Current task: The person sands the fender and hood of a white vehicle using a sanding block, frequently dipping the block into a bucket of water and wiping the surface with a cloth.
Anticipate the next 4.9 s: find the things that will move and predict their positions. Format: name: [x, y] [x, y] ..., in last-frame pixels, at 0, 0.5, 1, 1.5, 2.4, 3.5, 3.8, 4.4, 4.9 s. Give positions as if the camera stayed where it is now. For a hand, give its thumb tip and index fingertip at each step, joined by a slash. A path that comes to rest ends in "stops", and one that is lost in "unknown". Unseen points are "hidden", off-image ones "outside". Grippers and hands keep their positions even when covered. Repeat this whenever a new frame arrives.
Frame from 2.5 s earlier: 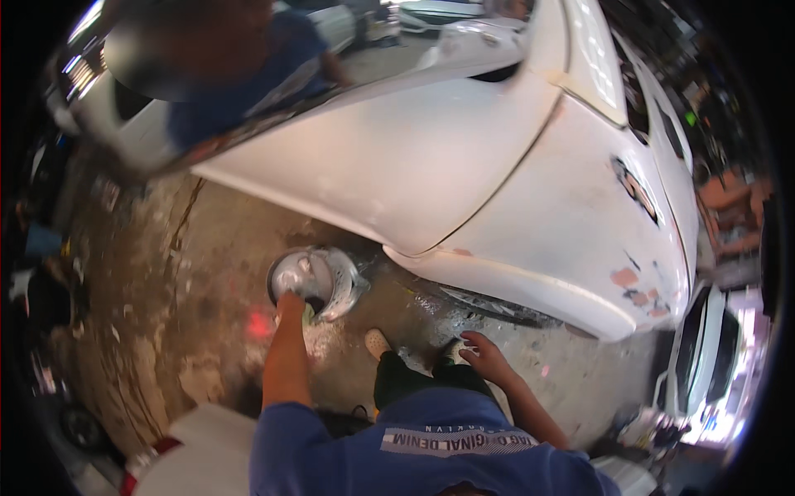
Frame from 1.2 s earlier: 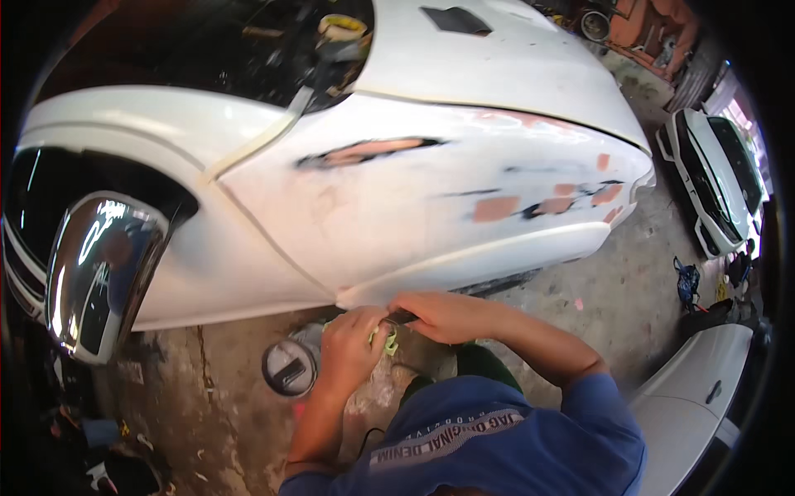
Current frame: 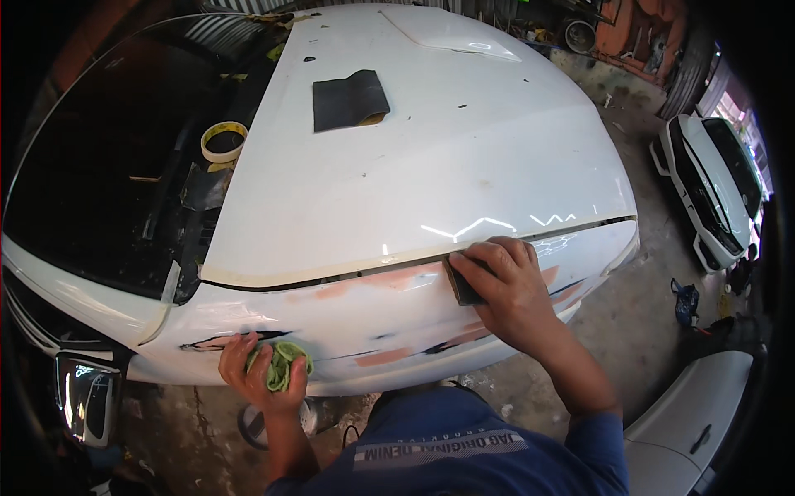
green cloth: [282, 365] [286, 367] [292, 366] [292, 368] [286, 365] [283, 365] [285, 363] [287, 365] [265, 362]
sanding block with dark sandpaper: [465, 280] [317, 315] [290, 317] [307, 315] [461, 283] [501, 273] [401, 299] [487, 273] [393, 297]
left hand: [299, 357]/[265, 346] [304, 364]/[271, 350] [310, 357]/[278, 346] [310, 359]/[278, 349] [289, 358]/[267, 346] [284, 355]/[263, 345] [295, 354]/[271, 345] [292, 356]/[269, 345] [254, 354]/[250, 351]
right hand: [478, 296]/[458, 257] [351, 333]/[320, 286] [334, 327]/[303, 288] [344, 330]/[309, 294] [477, 294]/[461, 261] [507, 286]/[487, 252] [416, 303]/[398, 272] [489, 290]/[471, 258] [420, 314]/[388, 275]

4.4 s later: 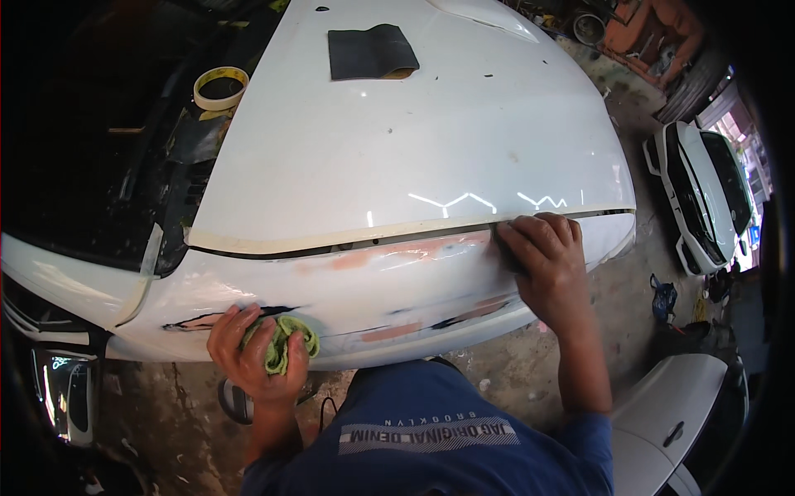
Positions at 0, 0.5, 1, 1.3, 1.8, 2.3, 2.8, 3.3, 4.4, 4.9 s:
green cloth: [286, 343] [264, 342] [253, 288] [361, 271] [506, 225] [454, 301] [454, 276] [383, 287] [338, 362] [342, 365]
sanding block with dark sandpaper: [508, 248] [411, 268] [582, 281] [592, 283] [600, 292] [597, 279] [551, 264] [531, 263] [505, 280] [563, 255]
left hand: [290, 333]/[265, 321] [250, 333]/[248, 331] [268, 300]/[249, 262] [357, 271]/[375, 247] [577, 244]/[579, 234] [517, 288]/[524, 236] [445, 285]/[455, 233] [376, 299]/[382, 244] [328, 374]/[325, 359] [323, 363]/[325, 349]
right hand: [507, 265]/[494, 231] [438, 287]/[408, 243] [574, 282]/[572, 262] [591, 281]/[588, 263] [603, 289]/[600, 273] [599, 274]/[594, 257] [546, 273]/[550, 241] [523, 285]/[513, 241] [483, 305]/[478, 247] [537, 283]/[542, 236]

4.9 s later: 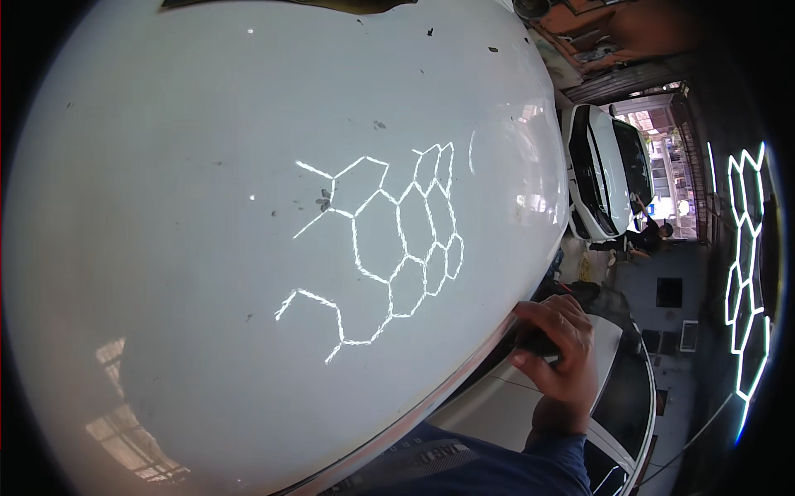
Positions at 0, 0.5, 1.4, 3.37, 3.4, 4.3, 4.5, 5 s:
green cloth: outside outside [275, 489] outside outside hidden hidden [453, 406]
sanding block with dark sandpaper: [537, 340] [532, 351] [487, 324] [560, 329] [561, 313] [577, 295] stops
left hand: outside outside [263, 479]/[251, 484] outside/[275, 471] outside/[267, 467] [453, 376]/[472, 321] [477, 362]/[494, 303] [427, 424]/[437, 366]
right hand: [501, 366]/[513, 309] [498, 372]/[511, 310] [480, 330]/[503, 299] [575, 321]/[565, 288] [578, 310]/[562, 277] [584, 285]/[565, 280] [573, 309]/[568, 291] [568, 314]/[566, 296]

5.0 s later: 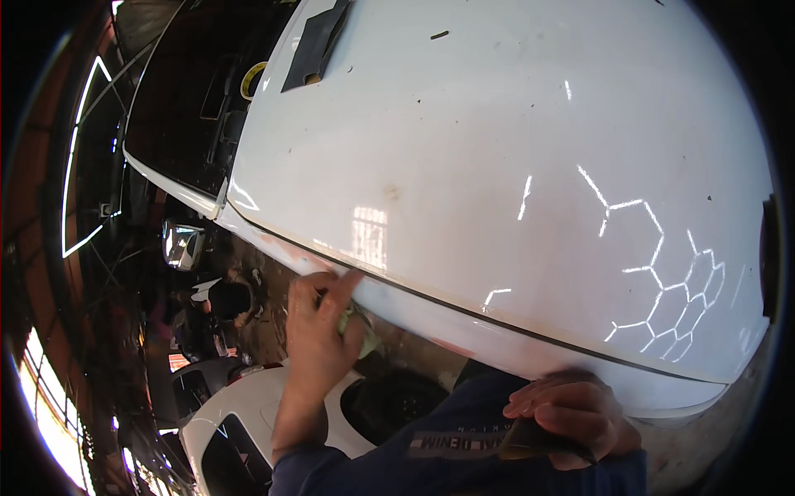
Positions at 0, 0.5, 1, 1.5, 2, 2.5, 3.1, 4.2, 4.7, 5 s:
green cloth: [356, 327] [310, 300] [314, 298] [317, 297] [320, 295] hidden hidden [338, 389] [337, 379] [339, 372]
sanding block with dark sandpaper: [542, 441] [544, 441] [543, 439] [586, 408] [596, 368] [602, 359] [635, 330] [324, 367] [343, 280] [353, 271]
left hand: [342, 318]/[354, 274] [295, 283]/[295, 248] [360, 320]/[374, 282] [322, 283]/[324, 245] [293, 257]/[258, 220] [410, 313]/[380, 258] [436, 361]/[450, 341] [327, 386]/[327, 375] [328, 378]/[332, 376] [335, 372]/[337, 368]
right hand: [516, 441]/[530, 413] [519, 449]/[539, 415] [546, 456]/[553, 400] [596, 410]/[585, 361] [617, 359]/[602, 319] [627, 354]/[615, 306] [668, 322]/[661, 283] [318, 367]/[324, 363] [337, 277]/[340, 274] [354, 274]/[354, 266]

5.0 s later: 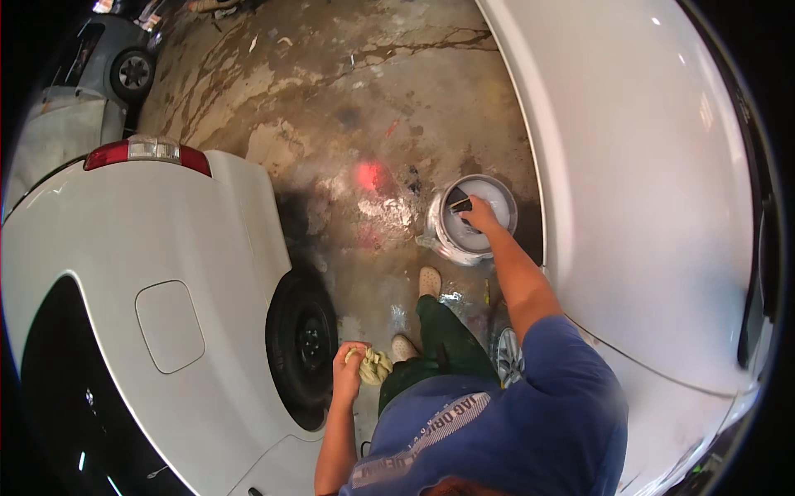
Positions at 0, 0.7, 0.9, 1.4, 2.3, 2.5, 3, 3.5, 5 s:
green cloth: [374, 366] [402, 314] [435, 323] [459, 378] [489, 473] [499, 474] outside [630, 490] outside
sanding block with dark sandpaper: [462, 205] [490, 224] [489, 281] [505, 383] [507, 477] [515, 481] outside outside outside
narrow black rubber block: [478, 207] [504, 221] [510, 287] [505, 404] hidden hidden hidden hidden hidden
left hand: [361, 354]/[366, 350] [412, 276]/[416, 282] [464, 282]/[463, 293] [498, 368]/[486, 359] [518, 475]/[513, 464] [523, 481]/[518, 467] outside [608, 481]/outside outside
right hand: [462, 212]/[469, 200] [496, 227]/[499, 217] [498, 289]/[506, 276] [508, 403]/[527, 397] [519, 483]/[528, 481] [518, 487]/[527, 483] outside outside outside

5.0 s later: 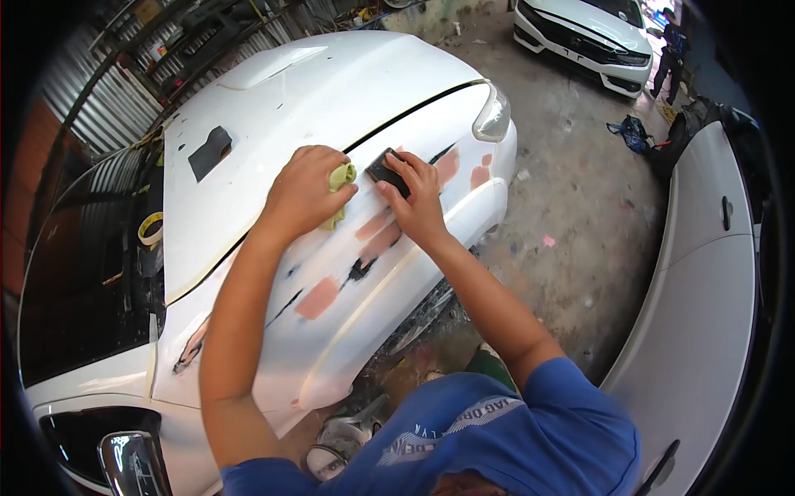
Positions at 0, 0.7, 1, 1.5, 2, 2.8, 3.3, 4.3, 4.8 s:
green cloth: [338, 188] [356, 174] [361, 174] [357, 175] [374, 157] [312, 195] [272, 227] stops
sanding block with dark sandpaper: [389, 172] [394, 175] [398, 171] [401, 128] [402, 170] [400, 140] [384, 169] [392, 185] [418, 162]
left hand: [349, 187]/[346, 164] [359, 178]/[352, 165] [364, 178]/[355, 166] [363, 178]/[358, 164] [371, 163]/[369, 155] [320, 181]/[311, 156] [277, 229]/[260, 196] stops
right hand: [382, 174]/[391, 148] [388, 176]/[393, 149] [390, 174]/[396, 151] [395, 141]/[404, 121] [396, 171]/[403, 149] [390, 156]/[397, 135] [380, 176]/[386, 151] [392, 187]/[397, 163] [406, 174]/[415, 152]

